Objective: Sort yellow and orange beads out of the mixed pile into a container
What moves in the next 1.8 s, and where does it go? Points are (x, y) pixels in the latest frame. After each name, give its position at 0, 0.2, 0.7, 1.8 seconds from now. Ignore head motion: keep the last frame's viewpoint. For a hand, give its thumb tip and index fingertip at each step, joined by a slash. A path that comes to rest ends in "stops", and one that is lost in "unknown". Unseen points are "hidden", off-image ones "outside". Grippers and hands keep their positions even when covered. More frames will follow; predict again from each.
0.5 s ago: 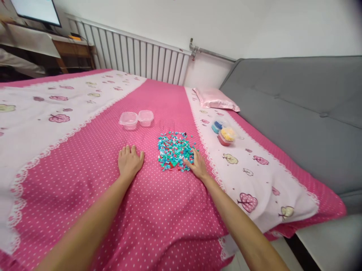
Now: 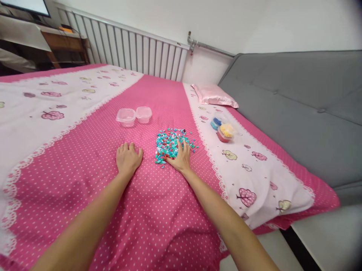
handful of mixed, mostly teal beads: (175, 150) (174, 146) (175, 144) (180, 142)
right hand: (165, 158)/(178, 141) (167, 151)/(177, 137) (172, 145)/(176, 136) (177, 141)/(179, 138)

